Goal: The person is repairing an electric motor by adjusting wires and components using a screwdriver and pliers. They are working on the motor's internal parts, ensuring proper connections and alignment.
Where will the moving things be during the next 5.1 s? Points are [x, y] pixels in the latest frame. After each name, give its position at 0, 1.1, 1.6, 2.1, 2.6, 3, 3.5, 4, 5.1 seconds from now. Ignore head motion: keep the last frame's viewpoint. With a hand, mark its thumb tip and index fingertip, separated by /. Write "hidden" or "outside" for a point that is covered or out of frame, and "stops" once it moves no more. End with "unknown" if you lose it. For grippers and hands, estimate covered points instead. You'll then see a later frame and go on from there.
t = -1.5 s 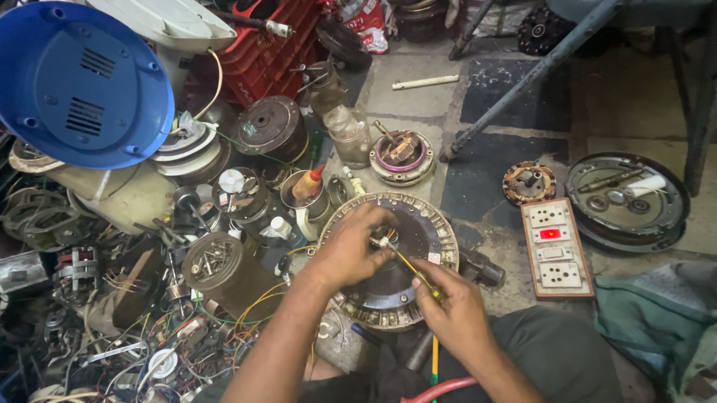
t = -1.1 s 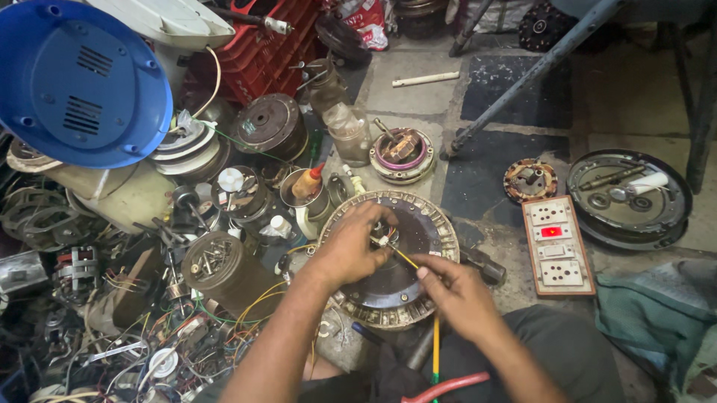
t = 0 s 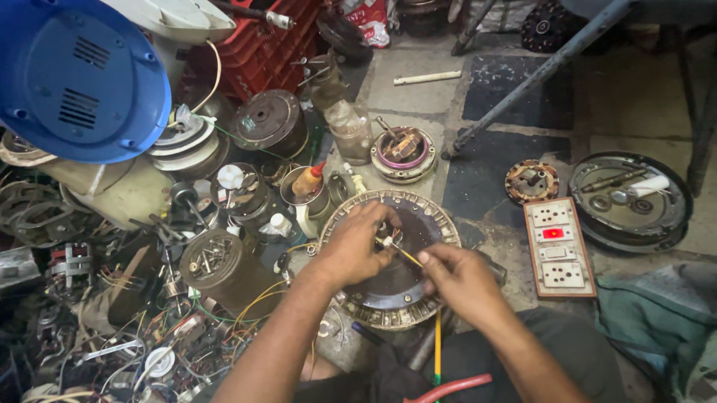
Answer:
small yellow screwdriver: [426, 269] [437, 245] [429, 219] [434, 238] [432, 248] [436, 258] [422, 277] [423, 277] [424, 270]
left hand: [391, 255]/[395, 224] [389, 256]/[395, 196] [392, 255]/[375, 191] [402, 257]/[387, 239] [390, 253]/[385, 239] [390, 246]/[368, 217] [392, 251]/[372, 211] [392, 251]/[379, 220] [393, 247]/[379, 215]
right hand: [423, 261]/[417, 264] [417, 250]/[418, 242] [403, 219]/[405, 225] [410, 227]/[418, 239] [405, 231]/[411, 242] [436, 260]/[421, 238] [419, 281]/[415, 262] [418, 276]/[414, 259] [417, 269]/[415, 255]

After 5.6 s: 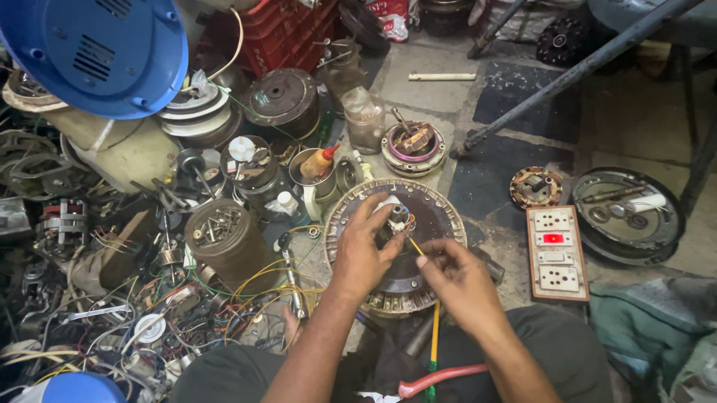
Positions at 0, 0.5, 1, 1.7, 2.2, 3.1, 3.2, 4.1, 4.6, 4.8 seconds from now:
small yellow screwdriver: [429, 261] [447, 252] [429, 234] [426, 234] [425, 234] stops
left hand: [402, 236]/[393, 203] [398, 243]/[402, 202] [388, 242]/[397, 202] [387, 239]/[388, 216] stops
right hand: [420, 262]/[420, 251] [430, 257]/[435, 233] [409, 237]/[409, 227] [411, 240]/[414, 231] [410, 235]/[415, 229] [402, 238]/[402, 230] [403, 238]/[401, 229] [401, 234]/[402, 227] stops

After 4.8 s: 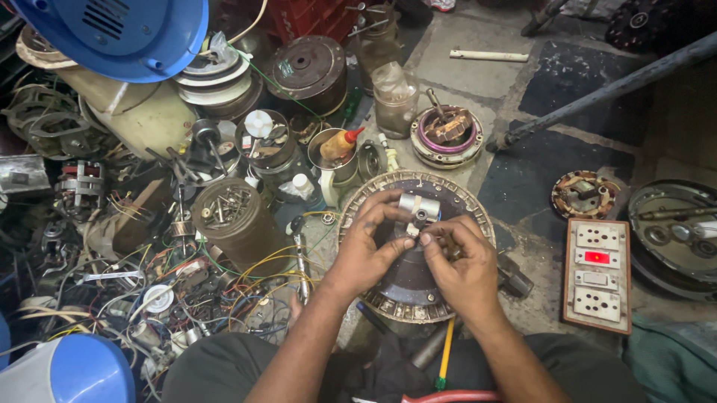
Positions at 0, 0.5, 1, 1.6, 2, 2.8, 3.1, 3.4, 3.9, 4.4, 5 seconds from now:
small yellow screwdriver: [447, 245] [454, 246] [457, 249] [460, 249] [460, 251] [454, 250] [454, 249] [454, 249] [453, 249] [452, 248] [456, 281]
left hand: [412, 243]/[406, 220] [413, 252]/[403, 212] [411, 256]/[416, 241] [402, 242]/[388, 207] [402, 243]/[399, 207] [402, 242]/[402, 222] [402, 242]/[402, 222] [403, 243]/[404, 222] [405, 245]/[403, 224] [406, 246]/[402, 227] [428, 245]/[418, 208]
right hand: [424, 237]/[428, 232] [430, 238]/[433, 234] [424, 251]/[426, 243] [428, 246]/[431, 241] [426, 247]/[430, 241] [422, 246]/[427, 240] [424, 245]/[426, 238] [425, 244]/[427, 238] [424, 242]/[424, 236] [425, 239]/[429, 232] [451, 288]/[453, 262]

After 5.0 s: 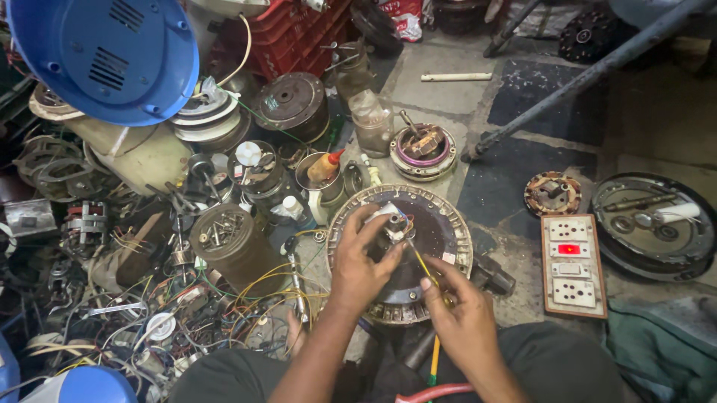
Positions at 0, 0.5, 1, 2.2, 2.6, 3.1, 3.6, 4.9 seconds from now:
small yellow screwdriver: [431, 279] [426, 276] [430, 273] [427, 274] [429, 279] [429, 279] [424, 236] [424, 239]
right hand: [427, 285]/[428, 262] [428, 277]/[416, 264] [431, 274]/[422, 263] [422, 275]/[417, 259] [421, 278]/[426, 263] [422, 282]/[428, 266] [406, 238]/[409, 224] [405, 239]/[407, 234]

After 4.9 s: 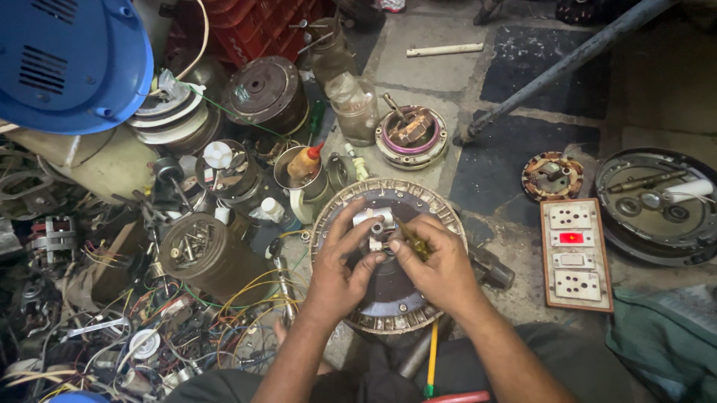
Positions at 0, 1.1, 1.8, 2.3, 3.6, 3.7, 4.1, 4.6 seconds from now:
left hand: [382, 257]/[378, 218] [371, 273]/[375, 253] [381, 311]/[375, 300] [369, 275]/[361, 246] [369, 276]/[364, 249] [371, 276]/[364, 248] [383, 268]/[378, 248] [376, 277]/[375, 254]
right hand: [393, 244]/[395, 237] [396, 253]/[394, 250] [397, 245]/[398, 241] [391, 251]/[393, 245] [391, 244]/[395, 239] [391, 244]/[395, 239] [397, 251]/[398, 246] [394, 257]/[393, 254]

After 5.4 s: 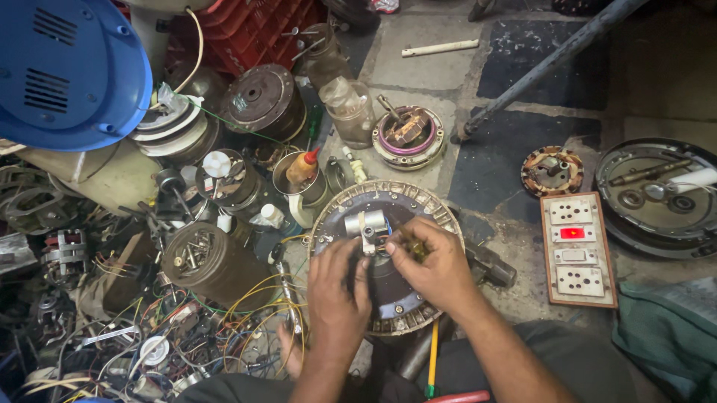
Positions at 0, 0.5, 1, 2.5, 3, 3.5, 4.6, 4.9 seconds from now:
small yellow screwdriver: [413, 246] [410, 245] [408, 246] [419, 244] [433, 265] [425, 287] [419, 277] [415, 272]
left hand: [363, 261]/[356, 240] [364, 261]/[358, 241] [366, 261]/[360, 240] [371, 262]/[359, 230] [386, 268]/[405, 224] [396, 256]/[396, 222] [398, 254]/[393, 215] [390, 253]/[392, 218]
right hand: [391, 245]/[396, 243] [385, 249]/[386, 244] [383, 251]/[383, 243] [389, 246]/[396, 219] [434, 277]/[433, 252] [418, 292]/[421, 268] [420, 278]/[413, 263] [409, 272]/[413, 267]

